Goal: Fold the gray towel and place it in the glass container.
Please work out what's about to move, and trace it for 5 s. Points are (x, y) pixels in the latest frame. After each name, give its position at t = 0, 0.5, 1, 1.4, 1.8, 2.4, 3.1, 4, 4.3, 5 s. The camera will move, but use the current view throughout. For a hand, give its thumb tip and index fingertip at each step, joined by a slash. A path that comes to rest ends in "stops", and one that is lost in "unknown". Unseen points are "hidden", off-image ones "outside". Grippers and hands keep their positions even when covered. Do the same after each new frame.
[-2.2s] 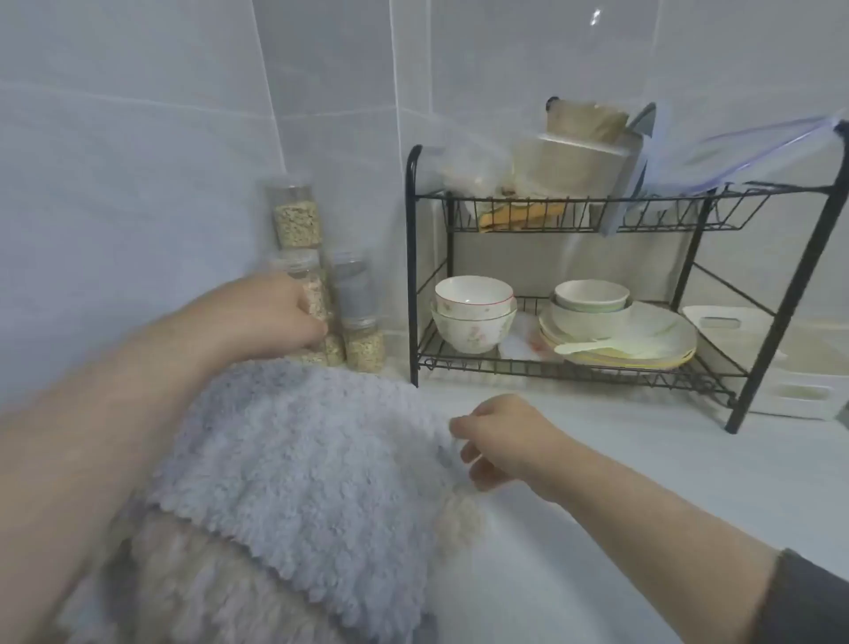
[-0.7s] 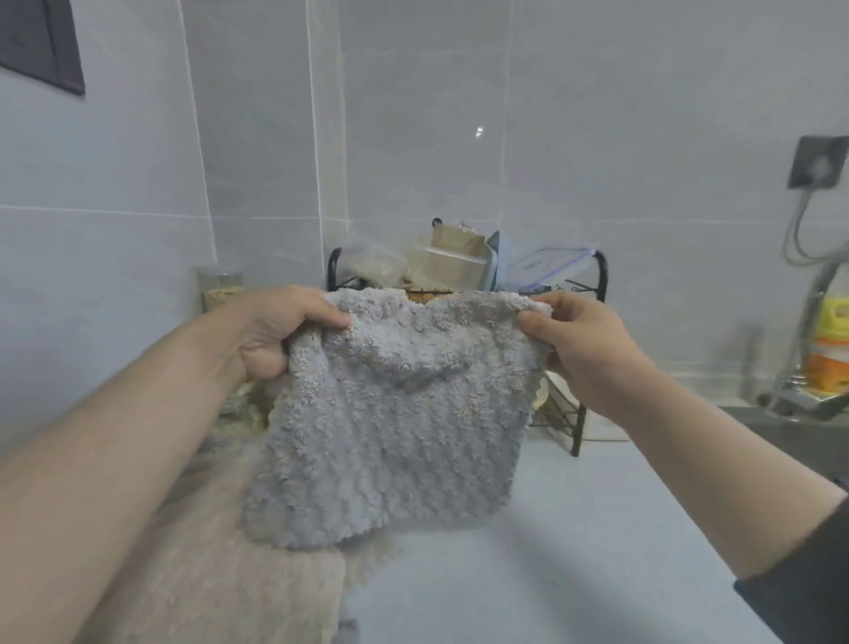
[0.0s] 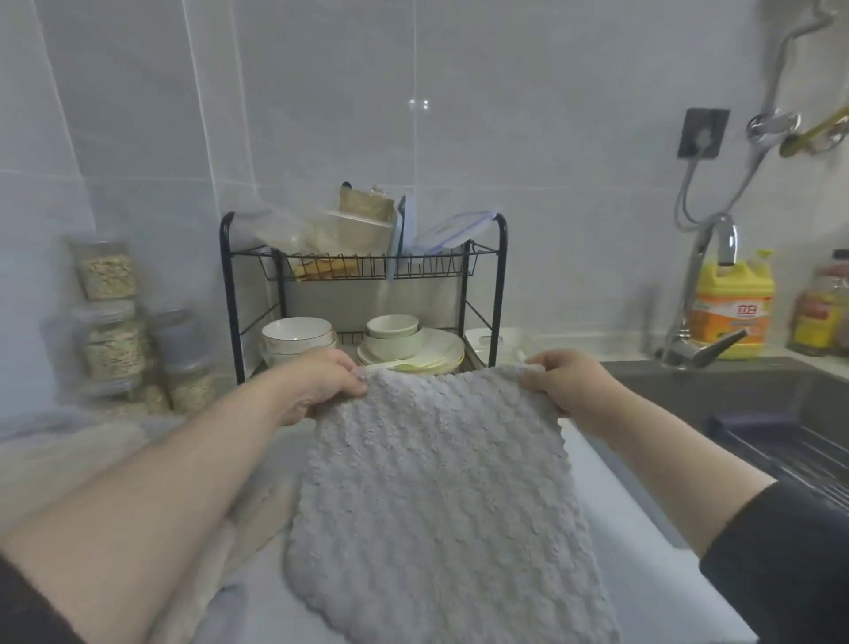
gray towel: (444, 505) (442, 477) (442, 479) (446, 500) (443, 507) (449, 514) (466, 522) (469, 506) (432, 512) (417, 509)
left hand: (363, 390)/(363, 387) (362, 401)/(369, 395) (350, 401)/(360, 404) (333, 483)/(345, 486) (326, 528)/(330, 535) (321, 507)/(347, 519) (420, 531)/(416, 465) (419, 515)/(409, 520) (389, 462)/(410, 462) (377, 483)/(366, 466)
right hand: (521, 379)/(518, 380) (518, 396)/(520, 394) (532, 405)/(533, 409) (553, 473)/(559, 477) (564, 525)/(561, 520) (579, 517)/(576, 531) (538, 466)/(538, 458) (507, 414)/(516, 385) (436, 430)/(447, 405) (455, 450)/(450, 441)

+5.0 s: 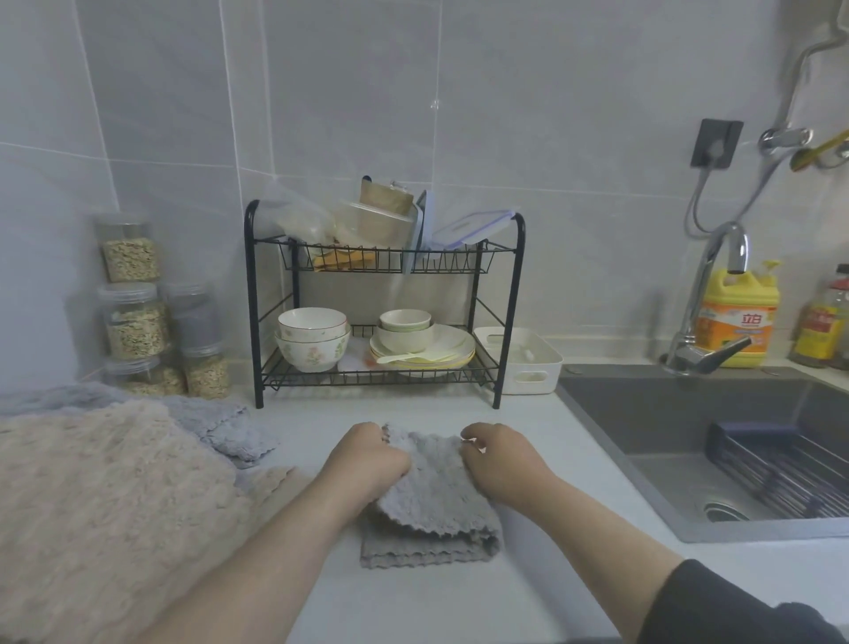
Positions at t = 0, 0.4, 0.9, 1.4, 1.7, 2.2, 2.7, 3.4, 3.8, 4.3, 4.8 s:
gray towel: (431, 497) (431, 510) (431, 511) (427, 508) (425, 508) (435, 435) (449, 357) (692, 133) outside hidden hidden
left hand: (394, 469)/(384, 453) (426, 489)/(429, 424) (415, 537)/(409, 453) (385, 474)/(372, 472) (395, 486)/(391, 483) (408, 417)/(404, 402) (414, 341)/(405, 329) (625, 143)/(619, 117) outside unknown
right hand: (469, 441)/(463, 433) (451, 457)/(438, 433) (447, 519)/(445, 451) (479, 476)/(495, 483) (468, 480)/(488, 480) (477, 424)/(474, 410) (487, 334)/(493, 323) (761, 101)/(767, 89) outside unknown

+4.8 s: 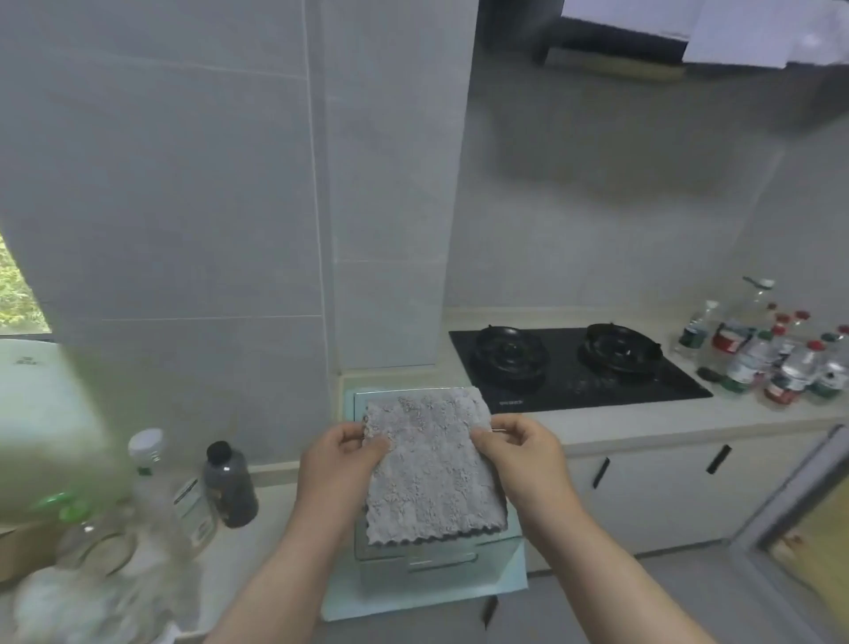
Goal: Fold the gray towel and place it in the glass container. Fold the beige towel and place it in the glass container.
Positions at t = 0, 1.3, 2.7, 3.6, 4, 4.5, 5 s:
gray towel: (432, 466) (416, 455) (406, 450) (406, 450) (406, 450) hidden hidden
left hand: (389, 435)/(378, 426) (406, 472)/(388, 434) (375, 358)/(373, 332) (424, 378)/(384, 366) (487, 611)/(401, 591) unknown
right hand: (470, 431)/(477, 425) (423, 440)/(425, 427) (414, 356)/(412, 339) (450, 365)/(432, 346) (451, 508)/(407, 478) unknown

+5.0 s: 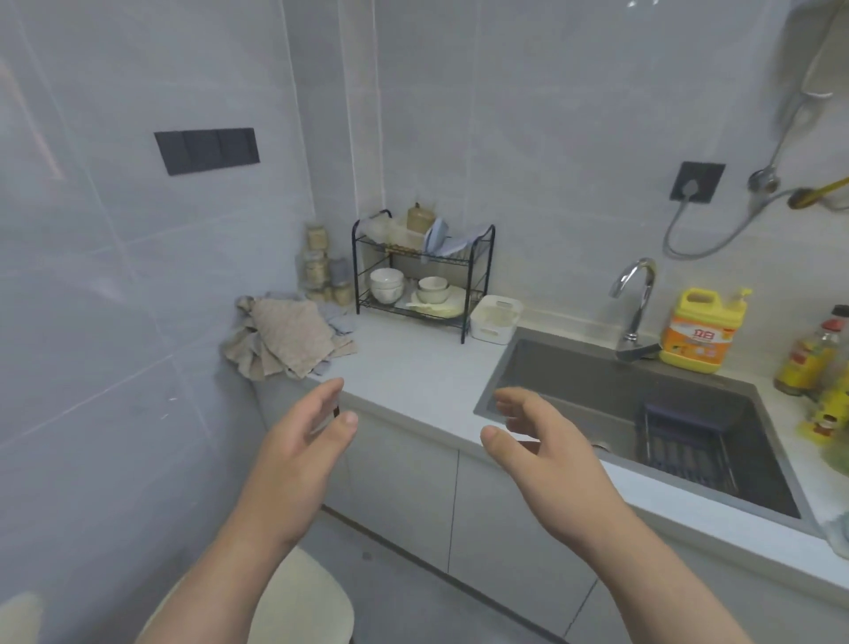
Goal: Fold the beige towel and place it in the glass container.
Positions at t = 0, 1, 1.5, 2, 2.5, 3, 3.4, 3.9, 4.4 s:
beige towel: (292, 335) (292, 335) (292, 335) (292, 335) (293, 328) (293, 348) (292, 338) (288, 323) (313, 292)
left hand: (363, 409)/(346, 370) (362, 249)/(352, 238) (335, 249)/(333, 240) (320, 233)/(321, 229) (309, 284)/(313, 283) (314, 307)/(314, 305) (308, 292)/(307, 295) (306, 266)/(308, 270) (318, 227)/(317, 233)
right hand: (486, 426)/(489, 386) (417, 259)/(419, 246) (393, 250)/(393, 241) (368, 250)/(371, 244) (337, 270)/(342, 268) (320, 305)/(323, 305) (312, 315)/(317, 320) (332, 302)/(331, 308) (377, 284)/(379, 286)

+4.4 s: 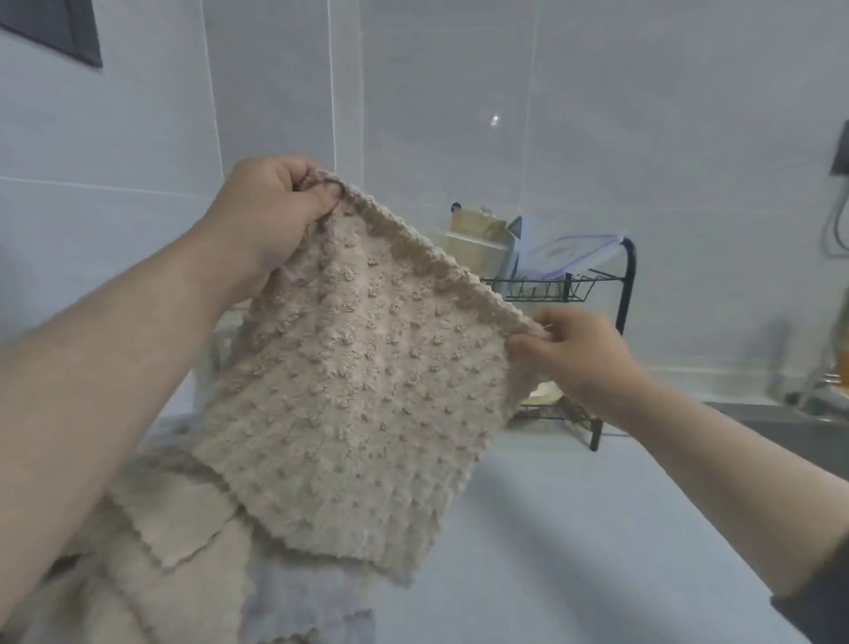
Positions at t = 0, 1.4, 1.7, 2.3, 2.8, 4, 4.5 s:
beige towel: (365, 385) (626, 545) (588, 506) (585, 517) (594, 524) (537, 519) (537, 515)
left hand: (337, 190)/(340, 201) (484, 469)/(483, 475) (484, 445)/(485, 457) (492, 472)/(491, 463) (573, 532)/(558, 486) (497, 446)/(496, 477) (505, 506)/(496, 472)
right hand: (507, 340)/(515, 344) (712, 511)/(715, 521) (670, 475)/(664, 482) (659, 478)/(650, 487) (683, 506)/(690, 514) (504, 460)/(502, 470) (551, 484)/(538, 478)

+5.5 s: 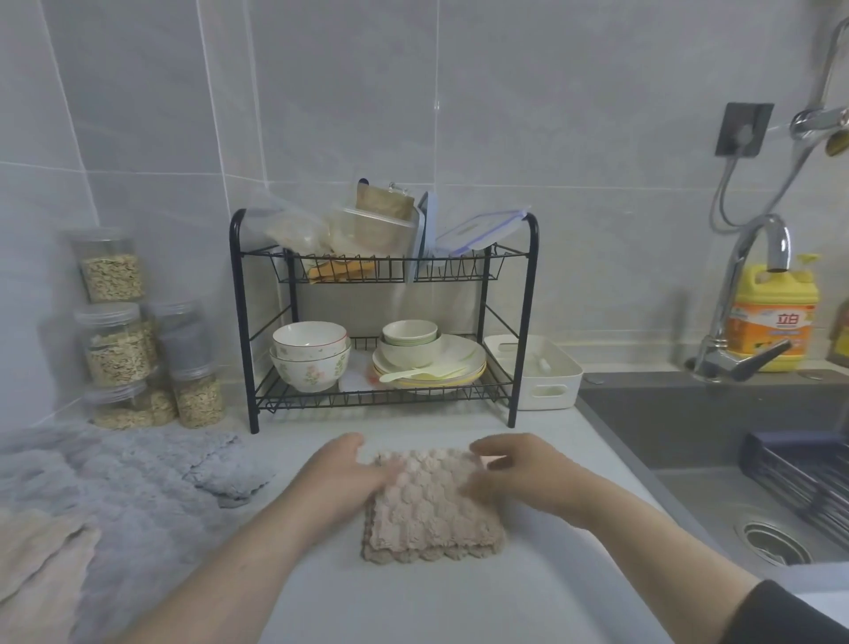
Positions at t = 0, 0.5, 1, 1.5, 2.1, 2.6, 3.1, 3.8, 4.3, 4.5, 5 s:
beige towel: (432, 505) (432, 510) (437, 461) (436, 432) (498, 283) outside hidden hidden hidden hidden hidden
left hand: (404, 463)/(365, 437) (396, 493)/(391, 487) (409, 463)/(411, 452) (402, 425)/(400, 415) (463, 270)/(442, 264) outside/(827, 81) unknown
right hand: (468, 486)/(467, 456) (466, 489)/(477, 484) (474, 455)/(472, 453) (480, 429)/(477, 424) (553, 280)/(559, 265) outside unknown

